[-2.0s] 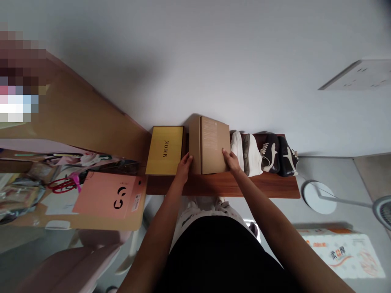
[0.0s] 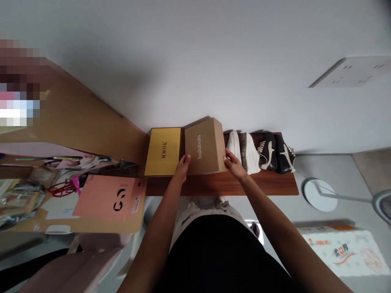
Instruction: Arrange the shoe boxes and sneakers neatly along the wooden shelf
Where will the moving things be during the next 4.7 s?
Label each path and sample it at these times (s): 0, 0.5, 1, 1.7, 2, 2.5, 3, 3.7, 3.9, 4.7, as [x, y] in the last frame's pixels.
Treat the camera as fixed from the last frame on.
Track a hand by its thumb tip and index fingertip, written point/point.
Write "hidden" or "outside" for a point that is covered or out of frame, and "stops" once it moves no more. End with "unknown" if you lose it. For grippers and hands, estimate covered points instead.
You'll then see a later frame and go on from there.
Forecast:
left hand: [189, 155]/[188, 155] [191, 154]/[189, 154] [194, 156]/[189, 154] [193, 157]/[187, 154] [192, 158]/[186, 155] [194, 159]/[184, 154] [236, 164]/[225, 155] [237, 167]/[230, 163] [237, 167]/[231, 164] [240, 165]/[236, 160]
right hand: [223, 157]/[223, 148] [217, 157]/[216, 155] [213, 157]/[214, 156] [214, 157]/[213, 156] [213, 156]/[213, 155] [220, 157]/[222, 154] [254, 161]/[254, 159] [249, 172]/[252, 166] [248, 172]/[252, 171] [247, 169]/[250, 167]

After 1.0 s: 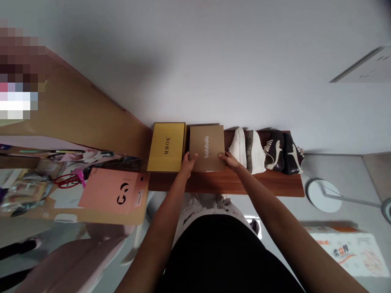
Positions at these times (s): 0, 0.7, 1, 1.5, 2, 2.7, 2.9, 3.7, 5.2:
left hand: [197, 153]/[192, 151] [197, 154]/[190, 151] [196, 155]/[189, 151] [197, 156]/[187, 150] [240, 163]/[230, 153] [241, 166]/[234, 161] [242, 166]/[235, 163] [245, 164]/[240, 159] [238, 162]/[237, 161]
right hand: [218, 155]/[218, 153] [218, 155]/[217, 153] [217, 154]/[217, 152] [224, 155]/[226, 152] [260, 161]/[260, 158] [254, 172]/[257, 165] [253, 171]/[257, 170] [252, 168]/[256, 166] [248, 165]/[246, 164]

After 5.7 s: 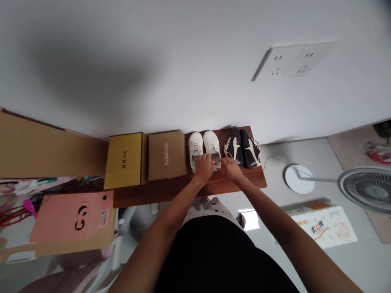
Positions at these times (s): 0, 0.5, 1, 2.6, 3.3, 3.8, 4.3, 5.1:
yellow shoe box: [125, 160] [125, 160] [125, 160] [125, 160] [125, 160] [128, 161] [113, 162] [124, 161]
left hand: [212, 163]/[210, 159] [233, 168]/[230, 160] [234, 168]/[231, 165] [235, 161]/[236, 160] [194, 182]/[194, 187] [121, 180]/[122, 182] [119, 192]/[115, 190] [168, 198]/[169, 190]
right hand: [218, 168]/[219, 163] [253, 168]/[258, 157] [250, 168]/[253, 164] [246, 160]/[244, 159] [218, 180]/[218, 178] [170, 170]/[172, 171] [158, 181]/[167, 175] [196, 181]/[198, 173]

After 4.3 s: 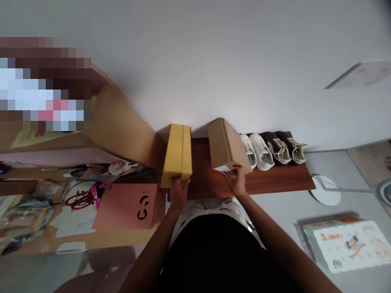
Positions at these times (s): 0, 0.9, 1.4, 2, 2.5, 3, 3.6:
black sneaker with white stripe: [293, 147] [293, 147] [293, 147] [293, 147] [303, 145] [296, 149] [297, 150]
left hand: [186, 180]/[181, 179] [230, 190]/[230, 183] unknown
right hand: [225, 172]/[232, 167] [255, 175]/[254, 169] [272, 157]/[271, 162] [274, 166]/[273, 164] [313, 152]/[307, 158] [308, 157]/[303, 162] [235, 189]/[232, 187]

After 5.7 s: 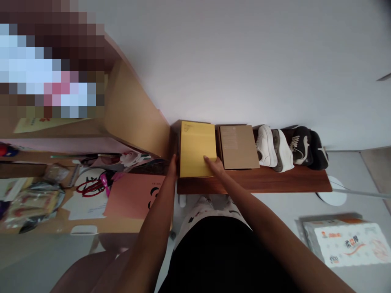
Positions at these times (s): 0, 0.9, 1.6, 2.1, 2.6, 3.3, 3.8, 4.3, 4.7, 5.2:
left hand: [178, 154]/[187, 156] [186, 161]/[184, 157] [192, 162]/[186, 155] unknown
right hand: [204, 157]/[209, 157] [195, 164]/[201, 153] [201, 164]/[204, 154] [213, 165]/[213, 152] [213, 165]/[214, 155] [205, 164]/[206, 158] [207, 164]/[206, 158] [208, 163]/[211, 155] [251, 153]/[251, 148] unknown

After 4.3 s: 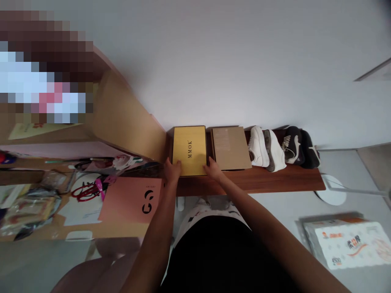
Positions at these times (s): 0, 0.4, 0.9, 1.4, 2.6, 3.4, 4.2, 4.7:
brown cardboard shoe box: [231, 148] [231, 148] [229, 147] [236, 145] [227, 146] [239, 144] [236, 145] [232, 148]
left hand: [179, 161]/[171, 157] [216, 157]/[211, 151] [213, 153]/[212, 153] unknown
right hand: [201, 165]/[205, 157] [242, 154]/[243, 149] unknown

